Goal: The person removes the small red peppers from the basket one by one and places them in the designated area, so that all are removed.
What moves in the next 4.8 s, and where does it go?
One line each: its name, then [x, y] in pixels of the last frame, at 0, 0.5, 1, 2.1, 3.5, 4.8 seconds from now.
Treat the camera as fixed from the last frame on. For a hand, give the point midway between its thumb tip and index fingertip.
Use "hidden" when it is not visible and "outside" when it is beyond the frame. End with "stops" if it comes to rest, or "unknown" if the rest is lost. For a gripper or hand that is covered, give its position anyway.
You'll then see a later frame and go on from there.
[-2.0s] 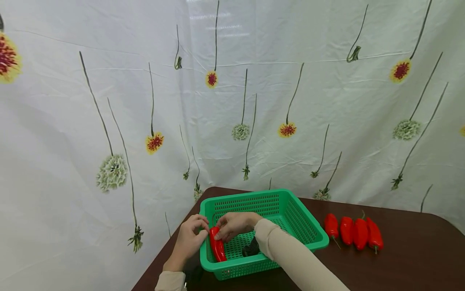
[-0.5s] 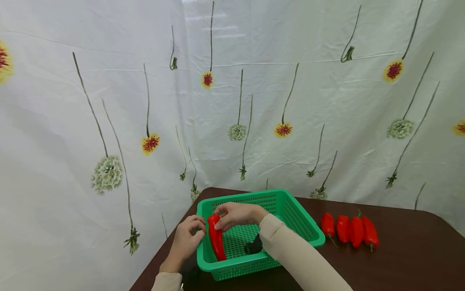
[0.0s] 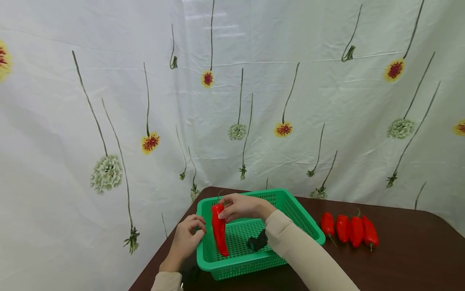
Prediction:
long red pepper: [219, 229] [225, 222] [236, 216] [267, 210] [284, 216] [305, 208]
right hand: [209, 212] [217, 205] [229, 200] [262, 194] [280, 200] [302, 192]

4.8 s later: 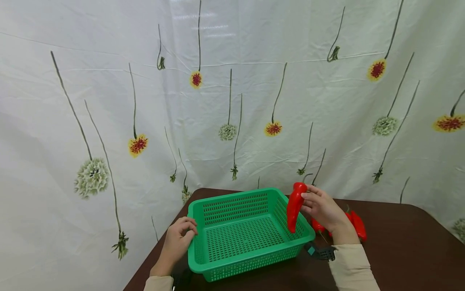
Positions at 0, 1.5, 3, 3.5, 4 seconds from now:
long red pepper: [294, 206] [327, 204] [354, 213] [356, 216] [361, 218]
right hand: [291, 190] [322, 189] [348, 199] [351, 202] [354, 204]

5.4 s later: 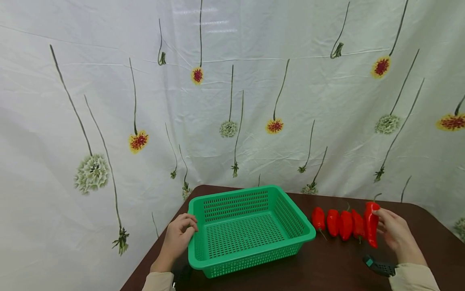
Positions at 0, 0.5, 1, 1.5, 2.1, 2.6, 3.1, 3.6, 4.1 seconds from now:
long red pepper: [371, 224] [373, 227] [376, 230] [375, 232] stops
right hand: [361, 207] [365, 212] [368, 216] [370, 218] [369, 219] stops

